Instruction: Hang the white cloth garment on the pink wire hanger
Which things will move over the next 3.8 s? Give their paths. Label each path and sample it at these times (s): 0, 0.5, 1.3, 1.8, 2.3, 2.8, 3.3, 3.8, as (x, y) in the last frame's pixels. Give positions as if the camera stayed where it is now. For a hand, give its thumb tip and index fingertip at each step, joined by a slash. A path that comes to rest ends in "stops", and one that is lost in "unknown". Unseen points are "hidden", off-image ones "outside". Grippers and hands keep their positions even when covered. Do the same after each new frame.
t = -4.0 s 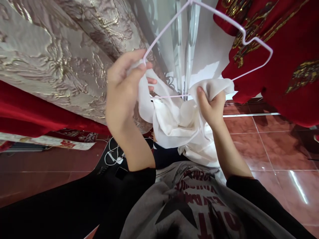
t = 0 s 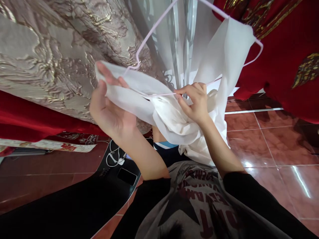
pink wire hanger: (183, 91) (179, 93) (188, 89) (190, 89) (195, 89) (200, 89) (197, 86) (194, 90)
white cloth garment: (189, 123) (196, 129) (197, 121) (198, 118) (205, 121) (206, 124) (194, 125) (193, 127)
left hand: (104, 80)/(99, 66) (152, 92)/(156, 94) (155, 91)/(159, 97) (155, 89)/(159, 97) (155, 89)/(159, 97) (158, 90)/(159, 97) (160, 91)/(162, 98) (123, 99)/(125, 95)
right hand: (179, 95)/(177, 94) (176, 99)/(170, 95) (212, 91)/(213, 97) (224, 65)/(223, 83) outside/(303, 47) (300, 73)/(280, 65) (202, 80)/(200, 79) (191, 89)/(195, 90)

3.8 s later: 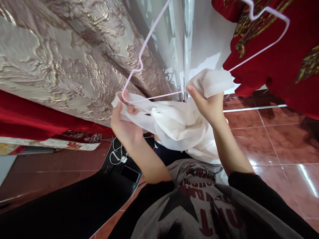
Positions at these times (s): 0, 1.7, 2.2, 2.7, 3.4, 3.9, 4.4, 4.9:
pink wire hanger: (192, 88) (193, 80) (191, 78) (193, 71) (184, 88) (181, 90) (176, 92) (180, 89)
white cloth garment: (192, 125) (194, 119) (192, 116) (195, 116) (195, 121) (191, 122) (194, 127) (196, 121)
left hand: (121, 99)/(123, 95) (138, 64)/(117, 82) (133, 53)/(125, 80) (126, 47)/(125, 77) (154, 91)/(139, 77) (111, 64)/(121, 51) (136, 95)/(144, 94) (136, 92)/(147, 98)

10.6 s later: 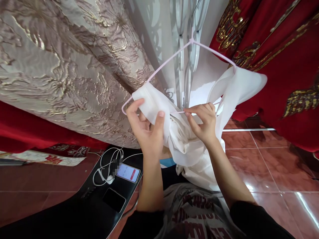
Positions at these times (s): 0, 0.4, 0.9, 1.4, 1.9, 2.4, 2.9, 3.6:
white cloth garment: (197, 141) (194, 142) (199, 148) (203, 140) (206, 139) (204, 138) (203, 139) (206, 142)
left hand: (166, 113)/(146, 102) (130, 91)/(127, 80) (151, 119)/(151, 112) (153, 115)/(158, 121) (154, 115)/(160, 122) (154, 115)/(159, 122) (152, 115)/(159, 121) (149, 116)/(155, 122)
right hand: (187, 114)/(183, 113) (185, 114)/(184, 114) (187, 116)/(182, 115) (230, 114)/(260, 90) (232, 118)/(230, 118) (219, 103)/(222, 92) (233, 101)/(237, 118) unknown

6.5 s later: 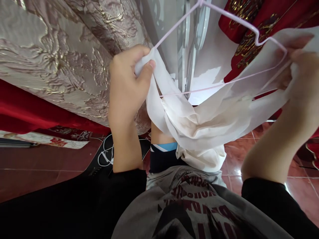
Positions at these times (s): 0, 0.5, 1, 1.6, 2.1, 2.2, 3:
pink wire hanger: (204, 89) (201, 90) (199, 90) (193, 88) (194, 94) (195, 92) (191, 95)
white cloth garment: (202, 125) (201, 125) (195, 120) (198, 124) (200, 126) (200, 125) (201, 132)
left hand: (154, 68)/(158, 69) (159, 73)/(139, 89) (161, 63)/(135, 83) (169, 83)/(148, 85) (171, 39)/(143, 72) (167, 42)/(146, 69) (157, 103)/(134, 98)

